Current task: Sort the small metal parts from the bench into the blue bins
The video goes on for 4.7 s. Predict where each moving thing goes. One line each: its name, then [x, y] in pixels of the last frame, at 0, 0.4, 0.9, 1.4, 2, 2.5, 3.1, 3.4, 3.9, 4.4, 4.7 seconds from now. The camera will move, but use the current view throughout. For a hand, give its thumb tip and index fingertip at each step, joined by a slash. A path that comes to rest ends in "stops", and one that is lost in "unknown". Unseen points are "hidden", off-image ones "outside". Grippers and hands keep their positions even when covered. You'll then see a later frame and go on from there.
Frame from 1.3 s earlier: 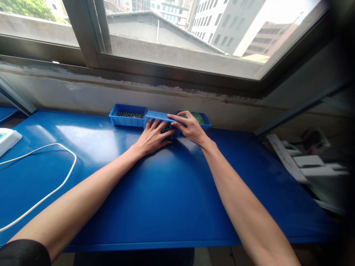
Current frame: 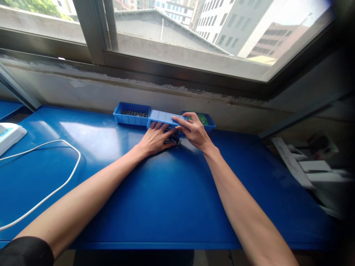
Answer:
bunch of metal sleeves: [175, 139] [175, 142] [176, 143] [175, 143] [174, 142] [167, 142] [167, 141] [167, 141] [170, 142] [167, 143] [177, 140]
left hand: [174, 144]/[177, 129] [174, 146]/[176, 130] [176, 143]/[175, 133] [178, 141]/[173, 135] [173, 138]/[170, 134] [155, 134]/[157, 131] [155, 132]/[154, 131] [158, 134]/[158, 129] [171, 136]/[171, 132] [155, 129]/[159, 129] [138, 129]/[142, 129]
right hand: [179, 126]/[174, 117] [178, 130]/[173, 119] [179, 131]/[173, 121] [178, 126]/[174, 117] [179, 112]/[177, 111] [175, 118]/[175, 116] [180, 121]/[177, 117] [177, 133]/[177, 130] [174, 133]/[171, 130] [173, 136]/[169, 131] [152, 124]/[148, 118]

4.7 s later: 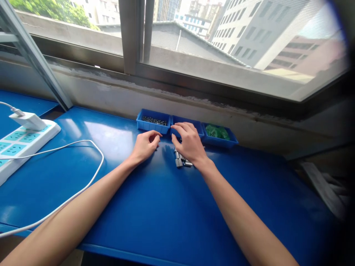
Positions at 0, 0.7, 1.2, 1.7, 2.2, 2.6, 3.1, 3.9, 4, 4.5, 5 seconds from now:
blue plastic bin: [154, 121] [154, 124] [154, 128] [170, 133] [185, 138] [197, 134] [164, 121] [154, 122] stops
blue plastic bin: [220, 135] [220, 135] [220, 135] [220, 135] [220, 135] [220, 135] [220, 135] [220, 135] [220, 135] [220, 135] [228, 146]
bunch of metal bolts: [154, 120] [153, 122] [162, 136] [171, 150] [179, 163] [177, 159] stops
bunch of green packets: [217, 132] [217, 132] [217, 132] [217, 132] [217, 132] [217, 132] [217, 132] [217, 132] [217, 132] [217, 132] [229, 143]
left hand: [159, 137]/[162, 138] [162, 128]/[164, 124] [166, 137]/[160, 129] unknown
right hand: [174, 135]/[170, 128] [172, 135]/[168, 132] [177, 157]/[172, 149] [181, 155]/[178, 147] [188, 152]/[181, 148] [195, 149]/[188, 149] [191, 147]/[186, 139] [165, 129]/[163, 125] [168, 130]/[165, 122] [196, 136]/[194, 128] [228, 153]/[238, 149]

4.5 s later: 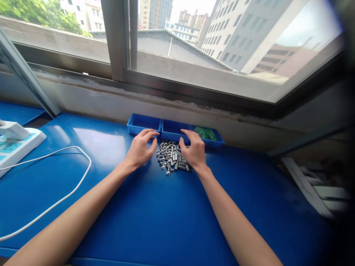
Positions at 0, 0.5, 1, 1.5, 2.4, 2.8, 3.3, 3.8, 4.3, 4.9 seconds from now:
blue plastic bin: [209, 137] [215, 146] [235, 146] [182, 139] [212, 145] [233, 156] [253, 151] [212, 139] [208, 137] [208, 137]
bunch of green packets: [205, 133] [215, 142] [235, 142] [174, 137] [170, 152] [163, 151] stops
left hand: [156, 140]/[161, 135] [191, 152]/[192, 141] [188, 138]/[188, 131] [164, 135]/[165, 127] [179, 150]/[180, 142] [194, 160]/[202, 151] [203, 166]/[202, 162] [202, 153]/[198, 144] [198, 158]/[197, 150] [189, 186]/[179, 177]
right hand: [184, 138]/[181, 130] [214, 153]/[224, 148] [236, 159]/[248, 138] [185, 150]/[185, 120] [207, 154]/[201, 121] [229, 162]/[222, 129] [251, 159]/[250, 135] [219, 147]/[219, 135] [212, 148]/[215, 131] [198, 141]/[196, 135]

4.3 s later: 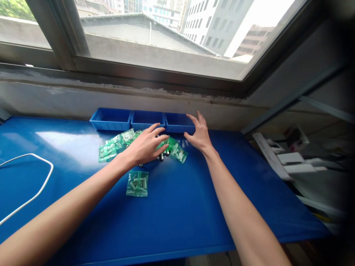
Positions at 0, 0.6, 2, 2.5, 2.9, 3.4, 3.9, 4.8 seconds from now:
green packet of screws: [179, 152] hidden hidden [178, 145] [182, 146] [171, 135] [172, 122] [172, 122]
left hand: [167, 145]/[169, 138] [159, 174]/[150, 166] [143, 146]/[147, 142] [154, 145]/[159, 141] [164, 139]/[166, 138] [166, 134]/[163, 132] [157, 136]/[158, 135] [161, 137]/[163, 134]
right hand: [186, 133]/[187, 116] [167, 128]/[165, 122] [160, 137]/[161, 143] [177, 151]/[177, 138] [179, 152]/[184, 145] [178, 132]/[177, 134] [182, 125]/[183, 125] [178, 142]/[179, 132]

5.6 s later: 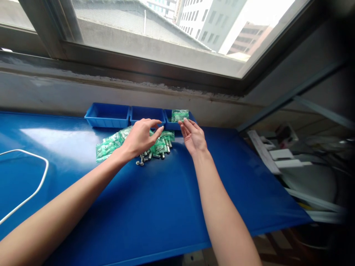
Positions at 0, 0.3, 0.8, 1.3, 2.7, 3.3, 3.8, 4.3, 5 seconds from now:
green packet of screws: [168, 137] [168, 137] [167, 135] [168, 127] hidden hidden hidden hidden hidden
green packet of screws: hidden [159, 148] [159, 148] [159, 148] [158, 169] [166, 140] [175, 117] hidden hidden
green packet of screws: hidden hidden hidden hidden hidden hidden [153, 141] [151, 141] [166, 133]
left hand: [164, 128]/[163, 123] [163, 131]/[163, 128] [162, 131]/[162, 132] [168, 129]/[162, 133] [160, 130]/[159, 133] [167, 135]/[162, 138] [156, 125]/[154, 126] [148, 131]/[147, 131] [148, 132]/[152, 126]
right hand: [184, 119]/[187, 120] [179, 125]/[181, 126] [167, 135]/[170, 127] [175, 128]/[176, 122] [159, 169]/[168, 163] [171, 138]/[172, 140] [177, 124]/[178, 123] [153, 144]/[158, 134] [165, 127]/[168, 124]

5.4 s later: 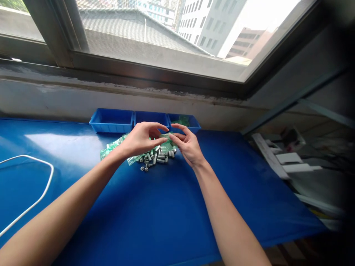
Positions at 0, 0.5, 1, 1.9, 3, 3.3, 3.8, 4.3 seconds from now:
green packet of screws: [168, 143] [177, 123] [177, 123] hidden hidden hidden hidden hidden
green packet of screws: hidden [149, 141] [150, 140] [161, 139] [180, 123] hidden hidden hidden
green packet of screws: hidden hidden hidden hidden [154, 140] [154, 142] [155, 142] [161, 135]
left hand: [169, 140]/[169, 133] [156, 143]/[153, 131] [151, 144]/[152, 131] [161, 134]/[160, 129] [150, 141]/[145, 137] [146, 136]/[145, 138] [151, 136]/[153, 128] [161, 129]/[158, 124]
right hand: [170, 136]/[171, 126] [177, 125]/[180, 126] [170, 131]/[170, 126] [167, 140]/[167, 139] [167, 135]/[167, 135] [166, 136]/[166, 136] [167, 136]/[166, 135] [171, 135]/[166, 132]

